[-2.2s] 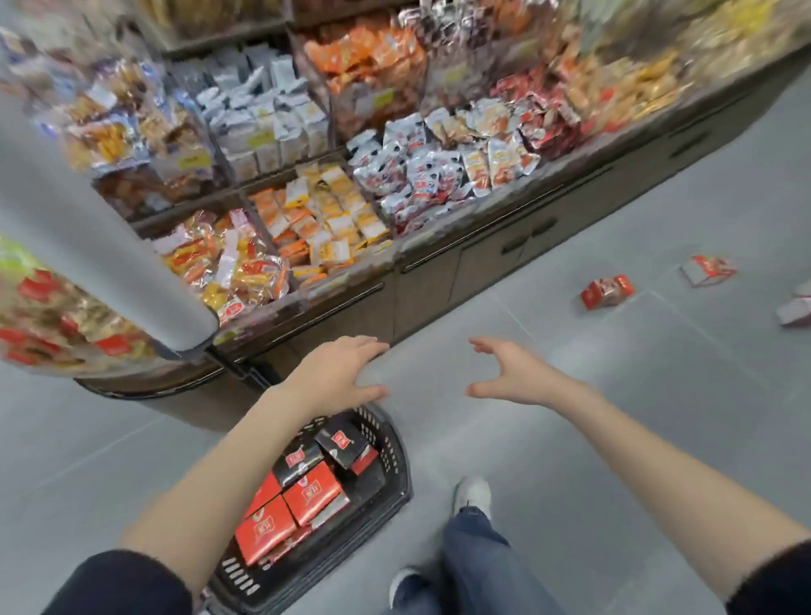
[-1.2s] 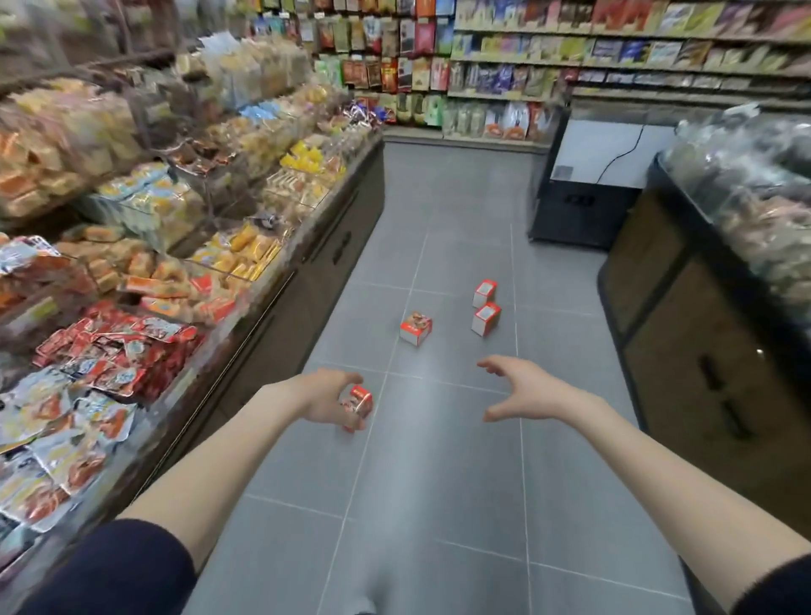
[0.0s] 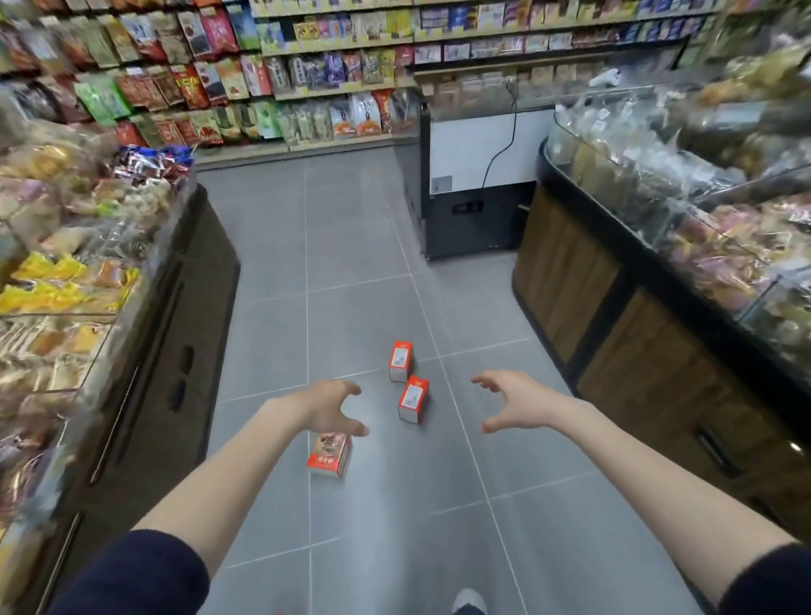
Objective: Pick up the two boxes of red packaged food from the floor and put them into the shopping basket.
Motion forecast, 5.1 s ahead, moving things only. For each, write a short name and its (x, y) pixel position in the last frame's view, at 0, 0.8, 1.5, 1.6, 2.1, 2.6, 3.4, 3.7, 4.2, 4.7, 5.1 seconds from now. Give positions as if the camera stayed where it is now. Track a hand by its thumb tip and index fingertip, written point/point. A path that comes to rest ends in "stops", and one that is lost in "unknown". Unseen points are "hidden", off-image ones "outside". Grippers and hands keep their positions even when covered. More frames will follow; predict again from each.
red food box: (413, 399) (413, 399) (413, 399) (413, 399) (414, 402) (419, 367) (442, 374) (443, 379) (435, 343) (391, 260) (352, 249)
red food box: (400, 361) (400, 361) (400, 361) (400, 361) (400, 361) (400, 361) (398, 366) (401, 366) (394, 345) (331, 284) (292, 309)
left hand: (368, 427)/(357, 386) (369, 316)/(361, 308) (417, 363)/(404, 360) (420, 372)/(407, 368) (430, 386)/(414, 378) (417, 363)/(421, 347) (417, 352)/(403, 348) (414, 353)/(408, 348) (394, 338)/(389, 330) (331, 274)/(320, 254) (302, 287)/(249, 258)
right hand: (478, 427)/(472, 374) (422, 307)/(422, 289) (441, 350)/(441, 338) (442, 360)/(442, 349) (442, 379)/(442, 368) (423, 368)/(422, 351) (444, 373)/(447, 358) (446, 378)/(449, 363) (436, 343)/(439, 330) (394, 260)/(392, 245) (363, 248)/(337, 224)

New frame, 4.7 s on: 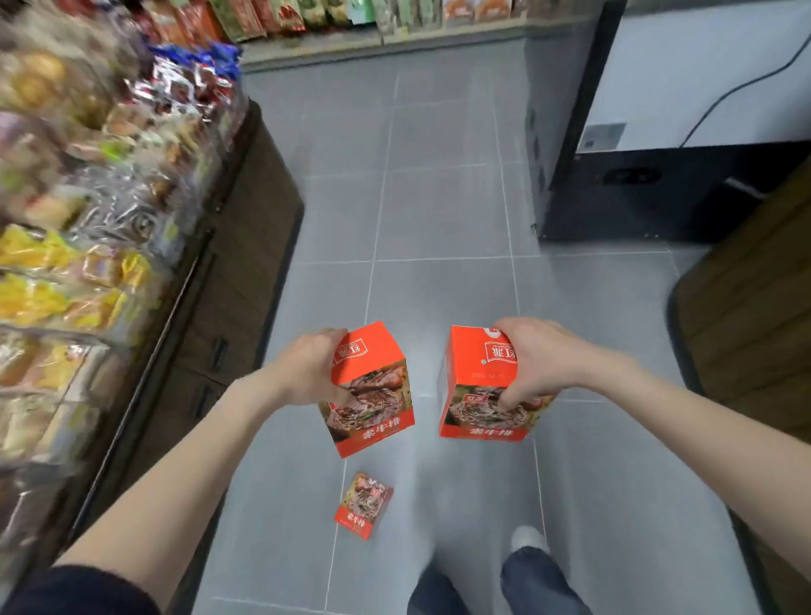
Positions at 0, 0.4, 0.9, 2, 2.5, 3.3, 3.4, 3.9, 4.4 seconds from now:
red food box: (488, 384) (378, 551) hidden hidden hidden hidden hidden hidden hidden
red food box: (367, 389) outside hidden hidden hidden hidden hidden hidden hidden
left hand: (359, 405)/(351, 338) outside unknown
right hand: (494, 408)/(497, 350) (400, 614)/(345, 455) unknown

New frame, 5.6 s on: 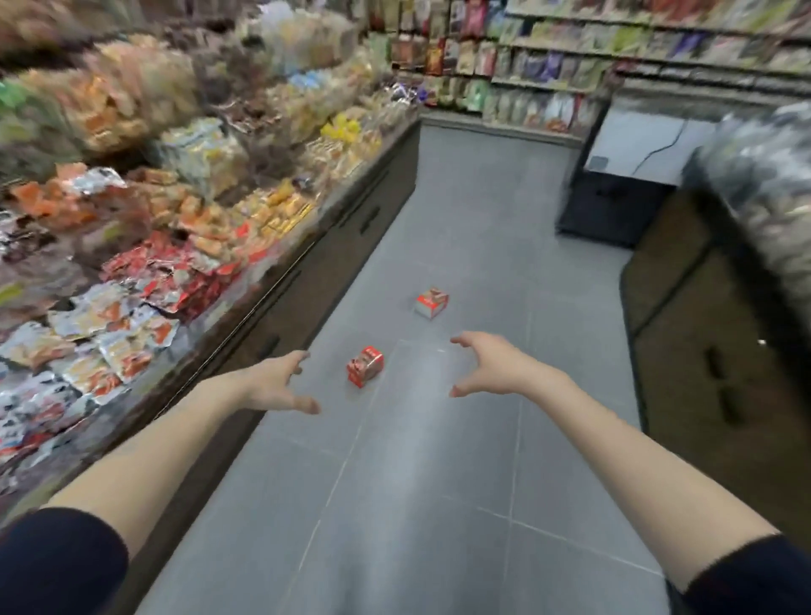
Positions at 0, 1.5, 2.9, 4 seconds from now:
red food box: (431, 302) (431, 302) (435, 302) (412, 296)
left hand: (321, 409)/(306, 350) (451, 180)/(448, 167) (430, 297)/(438, 289) (402, 314)/(384, 302)
right hand: (448, 391)/(452, 336) (492, 179)/(491, 169) (447, 291)/(448, 290) (411, 297)/(411, 289)

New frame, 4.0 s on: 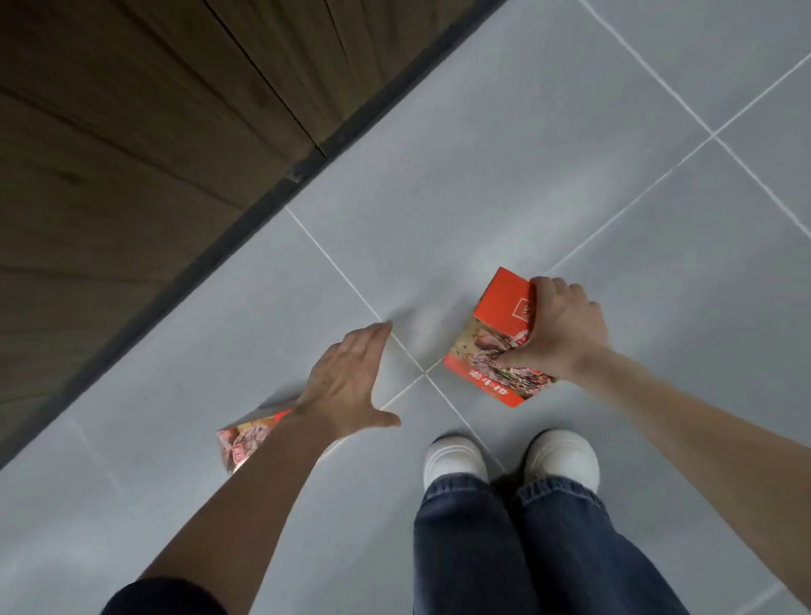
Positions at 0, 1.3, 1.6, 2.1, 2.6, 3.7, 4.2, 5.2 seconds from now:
red food box: (503, 339) (381, 394) (376, 387) (369, 413) (193, 488) hidden hidden hidden
red food box with white bottom: (253, 437) (275, 431) (292, 429) (295, 437) (101, 586) hidden hidden hidden
left hand: (407, 415)/(390, 313) (301, 446)/(271, 385) (294, 460)/(251, 407) (302, 466)/(240, 432) outside/(21, 557) unknown
right hand: (490, 360)/(526, 293) (378, 420)/(377, 341) (375, 412)/(373, 332) (370, 439)/(358, 356) (192, 556)/(157, 380) unknown

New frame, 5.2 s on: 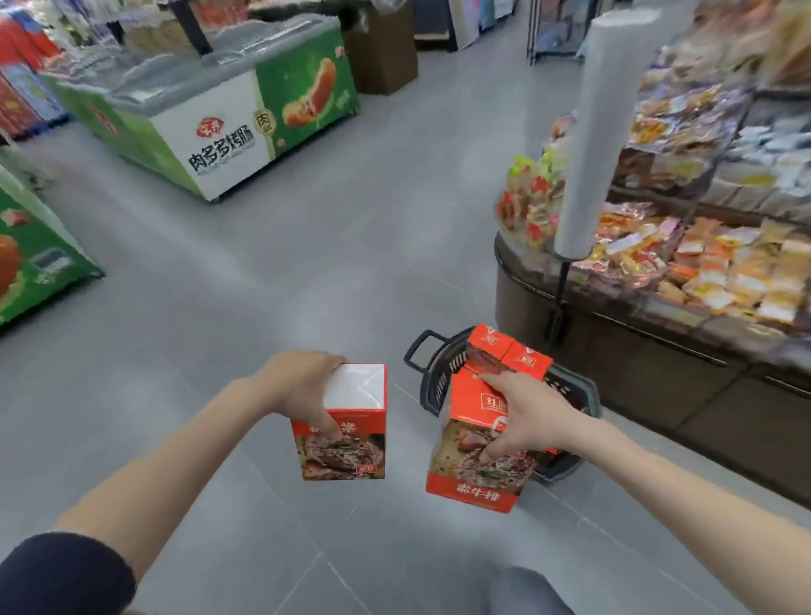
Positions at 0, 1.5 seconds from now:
red food box: (482, 444) (509, 390)
red food box with white bottom: (343, 422) (477, 372)
left hand: (344, 435)/(343, 378) (466, 382)/(477, 354)
right hand: (478, 457)/(476, 381) (503, 410)/(517, 377)

